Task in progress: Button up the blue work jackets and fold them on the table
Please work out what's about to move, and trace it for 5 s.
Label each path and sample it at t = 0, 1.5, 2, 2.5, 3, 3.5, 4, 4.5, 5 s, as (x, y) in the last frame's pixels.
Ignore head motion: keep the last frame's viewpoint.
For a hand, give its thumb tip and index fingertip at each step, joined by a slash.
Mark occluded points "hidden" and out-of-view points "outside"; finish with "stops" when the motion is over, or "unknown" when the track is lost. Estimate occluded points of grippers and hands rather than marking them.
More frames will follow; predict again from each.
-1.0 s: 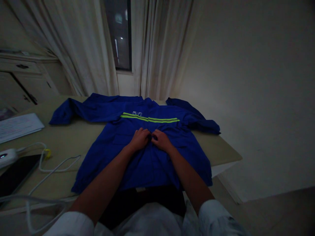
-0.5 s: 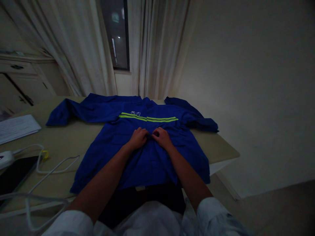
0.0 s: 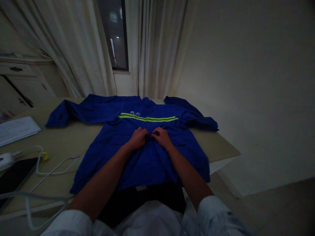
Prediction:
left hand: (143, 137)/(148, 137) (146, 133)/(150, 132) (147, 134)/(150, 134) (148, 135)/(149, 135) (148, 135)/(149, 136) (147, 133)/(150, 133) (148, 135)/(149, 133) (146, 134)/(150, 134) (146, 130)/(149, 132)
right hand: (151, 136)/(152, 135) (152, 134)/(152, 134) (151, 135)/(151, 134) (150, 136)/(150, 135) (151, 137)/(151, 136) (151, 135)/(150, 135) (152, 135)/(152, 135) (152, 134)/(152, 135) (159, 129)/(158, 129)

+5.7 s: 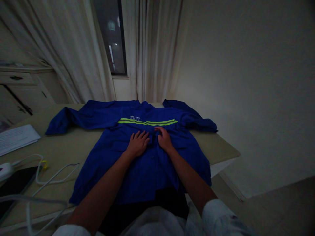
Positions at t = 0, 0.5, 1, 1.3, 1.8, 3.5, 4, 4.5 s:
left hand: (148, 139)/(149, 133) (145, 146)/(144, 143) (149, 137)/(151, 134) stops
right hand: (158, 137)/(154, 131) (149, 134)/(149, 133) (155, 130)/(153, 127) (150, 138)/(151, 134) (153, 136)/(154, 136) stops

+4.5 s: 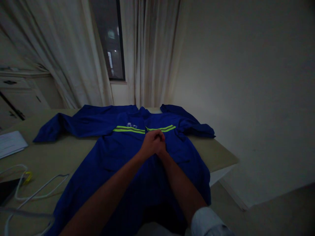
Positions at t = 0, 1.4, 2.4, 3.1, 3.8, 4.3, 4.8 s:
blue work jacket with neon stripes: hidden (145, 153) (145, 154) (146, 154) (145, 147) (146, 140) (142, 140)
left hand: (158, 139)/(163, 141) (144, 142)/(148, 139) (145, 140)/(145, 141) (144, 141)/(147, 141) (143, 121)/(139, 116) (138, 107)/(137, 104) (140, 122)/(137, 116)

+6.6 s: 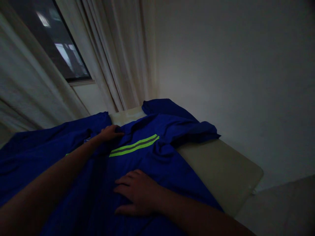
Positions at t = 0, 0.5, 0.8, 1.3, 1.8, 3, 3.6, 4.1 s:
blue work jacket with neon stripes: (111, 176) (115, 168) (111, 183) (104, 198) (103, 199) (102, 204) (99, 204) (100, 200)
right hand: (114, 217)/(114, 191) (117, 186)/(117, 173) (112, 206)/(120, 191) (118, 219)/(116, 210) (119, 222)/(118, 213) (114, 229)/(111, 226) (111, 226)/(112, 219) (110, 223)/(109, 218)

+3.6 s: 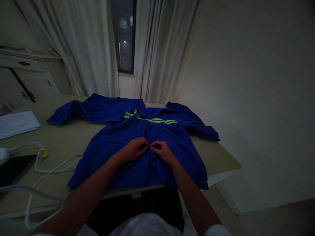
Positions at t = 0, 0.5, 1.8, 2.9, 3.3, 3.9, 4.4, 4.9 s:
left hand: (146, 147)/(147, 148) (146, 146)/(147, 147) (147, 148)/(146, 145) (146, 147)/(143, 143) (149, 151)/(149, 150) (143, 135)/(143, 136) stops
right hand: (150, 148)/(149, 147) (148, 149)/(147, 147) (146, 150)/(147, 149) (145, 153)/(146, 150) (144, 137)/(145, 137) (148, 139)/(147, 137) stops

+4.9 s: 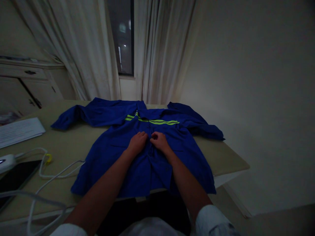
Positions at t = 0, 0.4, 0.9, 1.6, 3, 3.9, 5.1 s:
left hand: (145, 138)/(147, 139) (146, 137)/(148, 138) (147, 137)/(148, 139) (147, 137)/(148, 138) (147, 137)/(149, 135) (147, 136)/(145, 133) (148, 134)/(144, 132)

